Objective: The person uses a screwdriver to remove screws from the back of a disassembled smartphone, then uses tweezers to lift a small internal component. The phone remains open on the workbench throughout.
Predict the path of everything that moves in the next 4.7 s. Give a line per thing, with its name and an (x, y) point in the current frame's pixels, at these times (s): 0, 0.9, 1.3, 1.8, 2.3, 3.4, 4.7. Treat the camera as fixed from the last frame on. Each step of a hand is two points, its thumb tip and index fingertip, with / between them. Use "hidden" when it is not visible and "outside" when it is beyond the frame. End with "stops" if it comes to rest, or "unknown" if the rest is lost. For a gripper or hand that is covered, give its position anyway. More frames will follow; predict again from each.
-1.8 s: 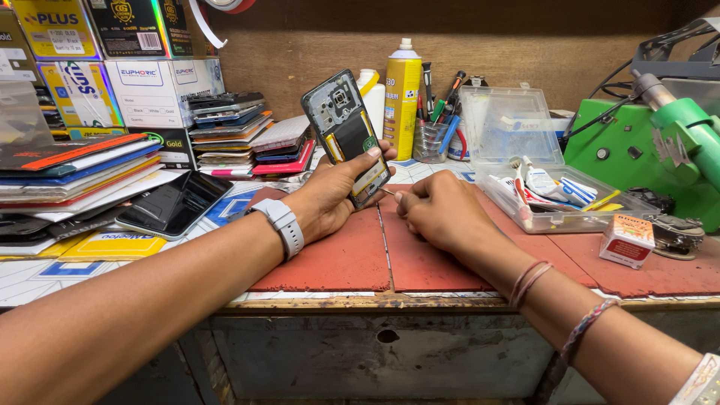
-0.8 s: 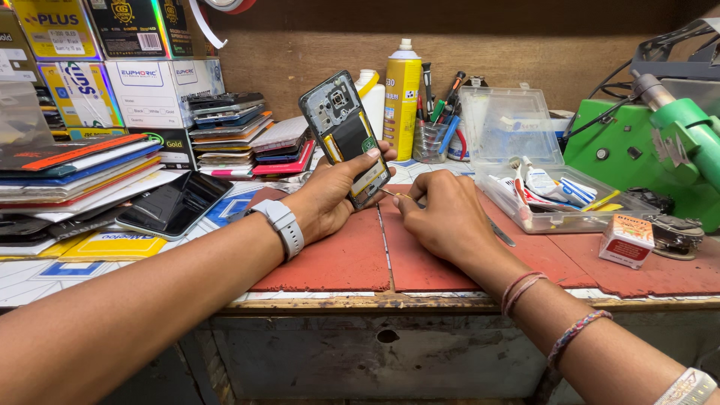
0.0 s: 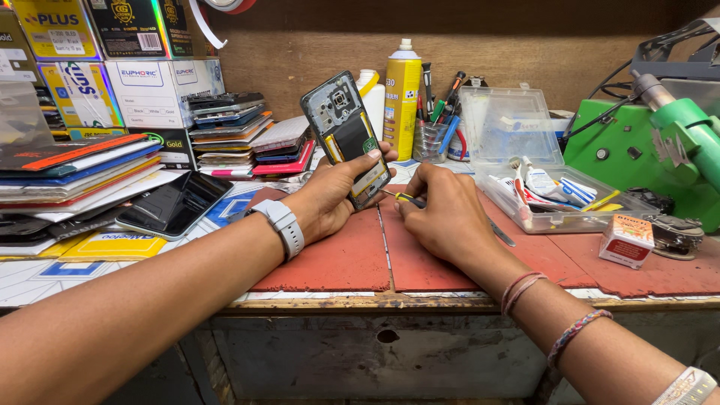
opened smartphone without back cover: (348, 138) (348, 138) (347, 139) (348, 139) (348, 138) (335, 134) (323, 126)
yellow and black screwdriver: (407, 199) (408, 199) (410, 201) (409, 201) (407, 201) (415, 188) (403, 180)
left hand: (377, 152)/(386, 148) (376, 152)/(386, 147) (376, 152)/(387, 147) (376, 153)/(387, 148) (377, 153)/(387, 147) (367, 139)/(379, 130) (356, 127)/(366, 110)
right hand: (398, 202)/(416, 198) (399, 200)/(416, 205) (399, 200)/(420, 205) (397, 200)/(419, 206) (396, 201)/(419, 201) (407, 194)/(421, 190) (408, 171)/(405, 200)

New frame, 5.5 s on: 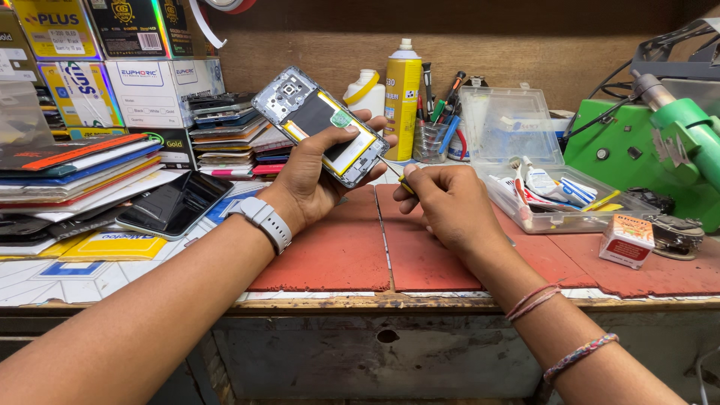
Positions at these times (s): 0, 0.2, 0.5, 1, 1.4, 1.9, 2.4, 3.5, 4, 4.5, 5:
opened smartphone without back cover: (322, 127) (323, 128) (324, 129) (326, 117) (325, 113) (323, 110) (323, 108) (312, 132) (315, 122) (322, 121) (336, 125)
yellow and black screwdriver: (405, 185) (406, 184) (406, 184) (410, 172) (408, 168) (407, 168) (404, 168) (403, 178) (391, 189) (396, 192) (402, 197)
left hand: (353, 129)/(365, 112) (353, 129)/(365, 112) (352, 128)/(365, 111) (359, 124)/(375, 102) (358, 121)/(378, 96) (356, 121)/(377, 94) (357, 122)/(378, 94) (331, 117)/(351, 120) (346, 126)/(353, 118) (353, 127)/(361, 120) (368, 135)/(375, 128)
right hand: (408, 167)/(404, 204) (407, 165)/(402, 200) (409, 162)/(402, 199) (418, 150)/(402, 186) (415, 152)/(403, 183) (414, 154)/(402, 185) (410, 156)/(400, 185) (405, 183)/(407, 174) (393, 189)/(391, 179) (392, 194)/(393, 181) (394, 199)/(407, 190)

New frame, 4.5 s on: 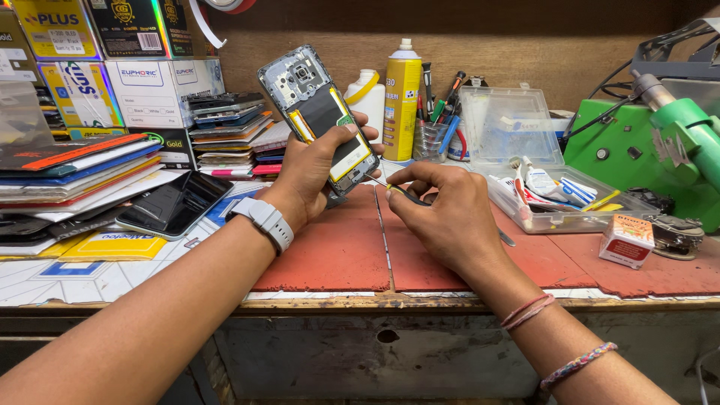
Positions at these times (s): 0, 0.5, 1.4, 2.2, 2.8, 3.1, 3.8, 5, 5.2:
opened smartphone without back cover: (322, 119) (336, 123) stops
yellow and black screwdriver: (396, 190) (403, 195) stops
left hand: (353, 125)/(361, 118) (368, 133)/(375, 126) stops
right hand: (392, 192)/(393, 179) (394, 197)/(407, 188) (389, 195)/(409, 196) (388, 193)/(408, 201) (390, 196)/(414, 199) (393, 198)/(410, 198) (392, 193)/(415, 205) (399, 201)/(416, 193) (393, 198)/(418, 202)

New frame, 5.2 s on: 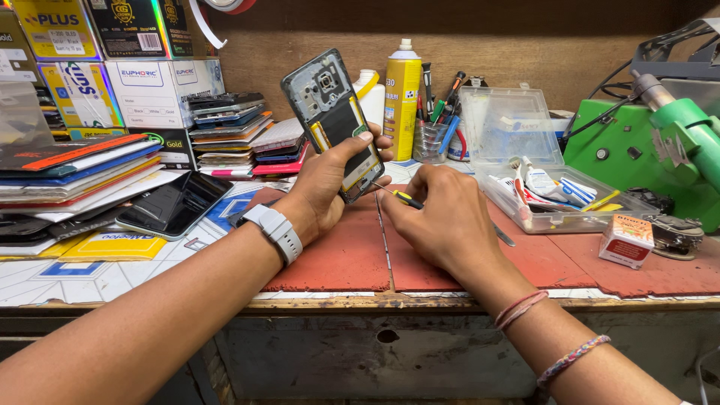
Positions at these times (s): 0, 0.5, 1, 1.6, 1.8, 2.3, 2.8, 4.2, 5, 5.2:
right hand: (393, 199)/(418, 202) (390, 194)/(416, 197) (395, 196)/(416, 196) (391, 192)/(414, 195) (395, 195)/(415, 197) (388, 193)/(406, 181) (388, 186)/(408, 197) (383, 194)/(405, 195) (386, 189)/(409, 199) (389, 187)/(405, 201)

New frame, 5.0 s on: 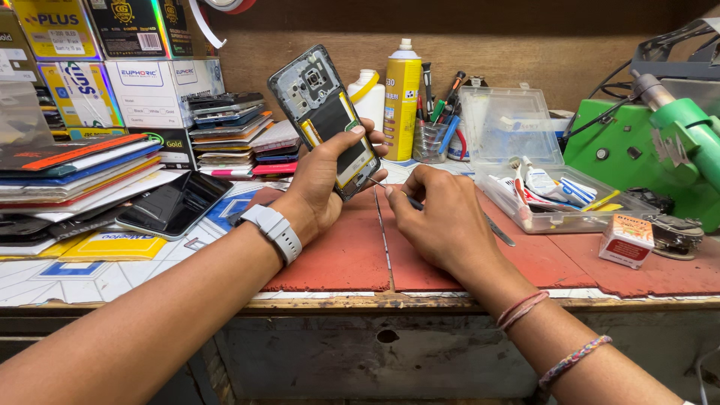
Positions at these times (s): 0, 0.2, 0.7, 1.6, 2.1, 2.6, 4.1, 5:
opened smartphone without back cover: (326, 121) (330, 122) (330, 122) (336, 125) (335, 127) (341, 132) stops
left hand: (360, 129)/(370, 126) (362, 130)/(371, 127) (363, 131)/(374, 128) (366, 134)/(378, 132) (365, 135)/(378, 133) (371, 143)/(381, 139) (365, 139)/(377, 139) (366, 139)/(378, 138)
right hand: (387, 189)/(409, 199) (390, 187)/(405, 201) (384, 192)/(409, 200) (389, 198)/(404, 187) (387, 197)/(410, 201) (388, 196)/(412, 207) (391, 207)/(412, 202) (389, 200)/(412, 202)

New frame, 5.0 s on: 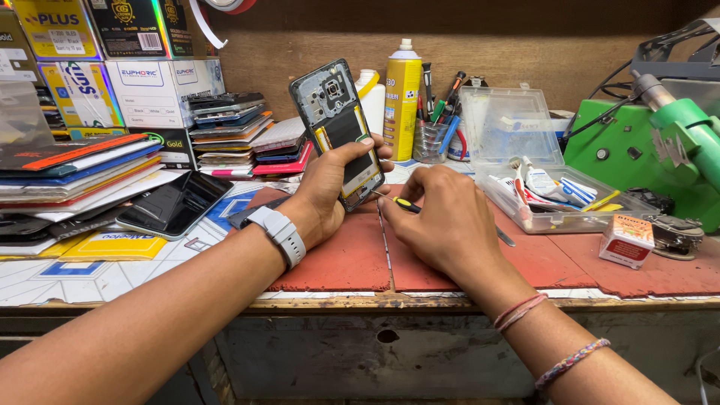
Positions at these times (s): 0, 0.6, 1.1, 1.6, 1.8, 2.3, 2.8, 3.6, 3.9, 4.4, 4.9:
opened smartphone without back cover: (339, 134) (330, 132) (317, 126) (323, 117) (333, 122) (332, 126) stops
left hand: (367, 141)/(379, 140) (359, 134)/(370, 132) (344, 119)/(361, 116) (352, 118)/(367, 116) (366, 126)/(375, 127) (361, 123)/(371, 130) (359, 123)/(370, 127) (362, 126)/(372, 131) (358, 124)/(369, 130) stops
right hand: (390, 201)/(412, 203) (395, 202)/(415, 194) (403, 190)/(415, 190) (398, 192)/(410, 185) (405, 188)/(418, 205) (394, 195)/(411, 185) (393, 197)/(409, 194) (389, 196)/(414, 189) (396, 197)/(412, 192) stops

